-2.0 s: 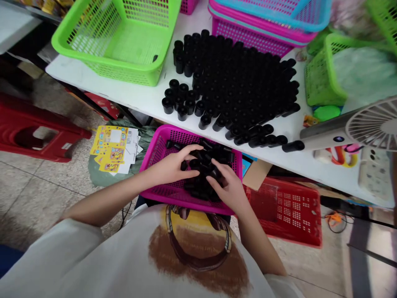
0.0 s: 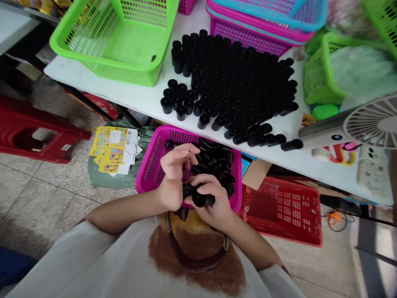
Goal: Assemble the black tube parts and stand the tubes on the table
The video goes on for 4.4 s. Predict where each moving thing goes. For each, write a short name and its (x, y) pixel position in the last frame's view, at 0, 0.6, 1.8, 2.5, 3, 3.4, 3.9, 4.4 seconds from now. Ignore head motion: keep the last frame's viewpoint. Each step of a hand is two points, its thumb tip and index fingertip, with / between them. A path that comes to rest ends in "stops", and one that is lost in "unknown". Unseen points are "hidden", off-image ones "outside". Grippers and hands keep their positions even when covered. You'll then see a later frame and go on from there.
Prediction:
black plastic tube: (188, 190) (188, 123) (189, 115) stops
black plastic tube: (201, 199) (253, 173) (215, 179) (211, 182) (205, 180) (260, 163) (277, 144) (277, 144)
left hand: (172, 176)/(187, 146) (192, 132)/(193, 125) (197, 182)/(197, 175) (202, 188)/(195, 176) (207, 191)/(203, 178) (194, 161)/(189, 159) (195, 163)/(196, 146) (182, 170)/(192, 159)
right hand: (189, 198)/(197, 193) (239, 170)/(248, 165) (205, 183)/(206, 171) (204, 188)/(205, 171) (203, 187)/(200, 170) (245, 164)/(261, 158) (257, 155)/(297, 150) (216, 170)/(212, 170)

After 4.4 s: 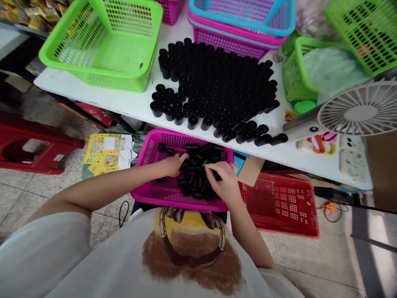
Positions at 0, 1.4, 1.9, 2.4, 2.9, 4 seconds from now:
black plastic tube: hidden (202, 176) (201, 178) (203, 181) (196, 185) (257, 138)
left hand: (177, 172)/(186, 160) (181, 150)/(188, 146) (184, 160)/(188, 160) (197, 171)/(203, 176) (200, 172)/(205, 179) (168, 156)/(165, 150)
right hand: (208, 168)/(205, 169) (197, 178)/(201, 169) (198, 180)/(199, 166) (217, 188)/(207, 170) (208, 187)/(194, 168) (194, 170)/(187, 159)

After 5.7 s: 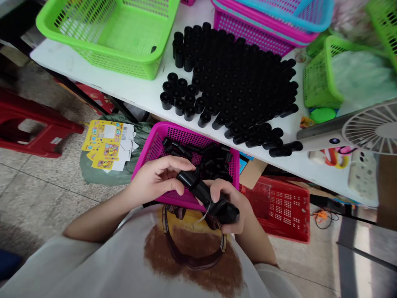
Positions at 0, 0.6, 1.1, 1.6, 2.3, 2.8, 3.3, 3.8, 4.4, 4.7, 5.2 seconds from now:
black plastic tube: (189, 180) (178, 146) (201, 120) stops
black plastic tube: hidden hidden hidden hidden (200, 177) (198, 180) (196, 177) (197, 177) (191, 169) (155, 105) (163, 99)
left hand: (188, 190)/(192, 171) (184, 148)/(194, 133) (197, 129)/(204, 115) (214, 157)/(224, 143) (206, 186)/(211, 171) (205, 190)/(209, 176) (204, 186)/(204, 172) (204, 186)/(203, 175) (196, 173)/(197, 163) (165, 114)/(153, 93) (177, 139)/(176, 135)
right hand: (223, 241)/(215, 203) (202, 195)/(201, 172) (219, 178)/(212, 166) (235, 165)/(222, 162) (215, 175)/(225, 172) (213, 177)/(209, 175) (214, 179)/(207, 172) (215, 179)/(209, 172) (211, 183)/(205, 170) (215, 183)/(213, 176) (216, 180)/(216, 169)

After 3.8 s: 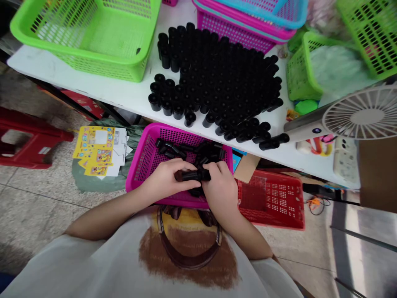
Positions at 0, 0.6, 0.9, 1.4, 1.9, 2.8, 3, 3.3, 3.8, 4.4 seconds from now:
black plastic tube: (191, 175) (184, 168) (141, 105) (152, 98) stops
black plastic tube: hidden hidden hidden hidden hidden (189, 174) (189, 176) (191, 177) (161, 118) (161, 106)
black plastic tube: hidden hidden hidden hidden hidden hidden hidden hidden (233, 187) (217, 176)
left hand: (198, 183)/(197, 172) (189, 171)/(190, 162) (154, 116)/(140, 95) (169, 139)/(168, 135) (170, 158)/(174, 156) (188, 179)/(196, 172) (187, 181)/(196, 174) (189, 184)/(201, 172) (163, 128)/(157, 111) (171, 136)/(168, 132)
right hand: (210, 176)/(203, 169) (204, 180)/(198, 168) (210, 180)/(207, 173) (211, 177)/(210, 166) (207, 172)/(216, 171) (210, 175)/(210, 181) (209, 176)/(210, 183) (202, 185)/(198, 191) (221, 180)/(225, 185) (208, 180)/(211, 167)

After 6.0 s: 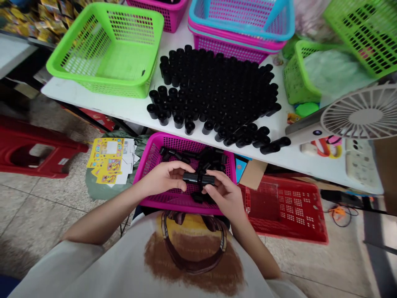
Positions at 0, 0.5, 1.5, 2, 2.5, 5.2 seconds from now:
black plastic tube: (205, 180) (209, 159) (198, 126) stops
black plastic tube: hidden hidden hidden (192, 173) (194, 191) hidden
left hand: (190, 188)/(192, 174) (175, 175)/(180, 160) unknown
right hand: (206, 186)/(204, 173) (208, 165)/(204, 151) (193, 166)/(186, 169) (190, 179)/(183, 167) (187, 193)/(183, 188) unknown

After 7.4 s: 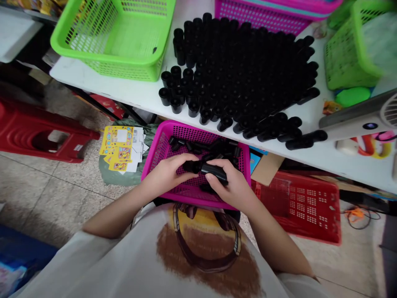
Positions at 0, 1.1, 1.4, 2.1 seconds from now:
black plastic tube: (194, 166) (154, 98) stops
black plastic tube part: (215, 172) (243, 167) (255, 169) (223, 190)
left hand: (195, 173)/(197, 163) (160, 107)/(146, 91) (194, 132)/(187, 129) (200, 168)/(205, 153)
right hand: (207, 175)/(206, 166) (239, 171)/(242, 165) (254, 174)/(253, 164) (222, 191)/(216, 187)

